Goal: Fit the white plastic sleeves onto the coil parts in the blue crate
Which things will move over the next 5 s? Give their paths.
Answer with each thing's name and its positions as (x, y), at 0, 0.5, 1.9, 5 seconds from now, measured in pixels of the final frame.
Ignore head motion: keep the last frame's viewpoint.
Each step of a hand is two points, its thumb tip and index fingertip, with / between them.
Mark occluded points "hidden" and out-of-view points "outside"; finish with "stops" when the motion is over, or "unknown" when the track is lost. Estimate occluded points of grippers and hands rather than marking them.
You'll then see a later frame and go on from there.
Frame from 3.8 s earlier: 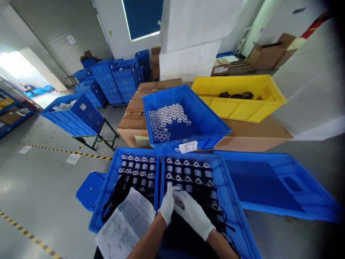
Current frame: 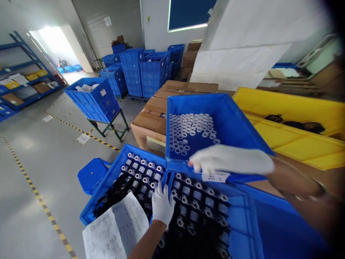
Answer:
handful of white plastic sleeves: hidden (180, 150) (187, 146) (183, 206)
left hand: (169, 195)/(166, 184) (169, 193)/(166, 185) (187, 149)/(189, 144) (186, 210)/(180, 218)

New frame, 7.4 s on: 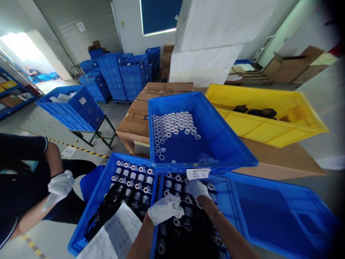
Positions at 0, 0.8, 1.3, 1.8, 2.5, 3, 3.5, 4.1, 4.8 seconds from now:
left hand: (173, 206)/(176, 204) (148, 175)/(152, 183) (176, 203)/(177, 202) (177, 203)/(179, 201) unknown
right hand: (191, 184)/(189, 182) (180, 199)/(179, 196) (202, 184)/(201, 184) (201, 183)/(201, 185) (201, 186)/(201, 183) (198, 183)/(200, 184) (201, 187)/(204, 189) (202, 189)/(203, 185) (200, 188)/(201, 185)

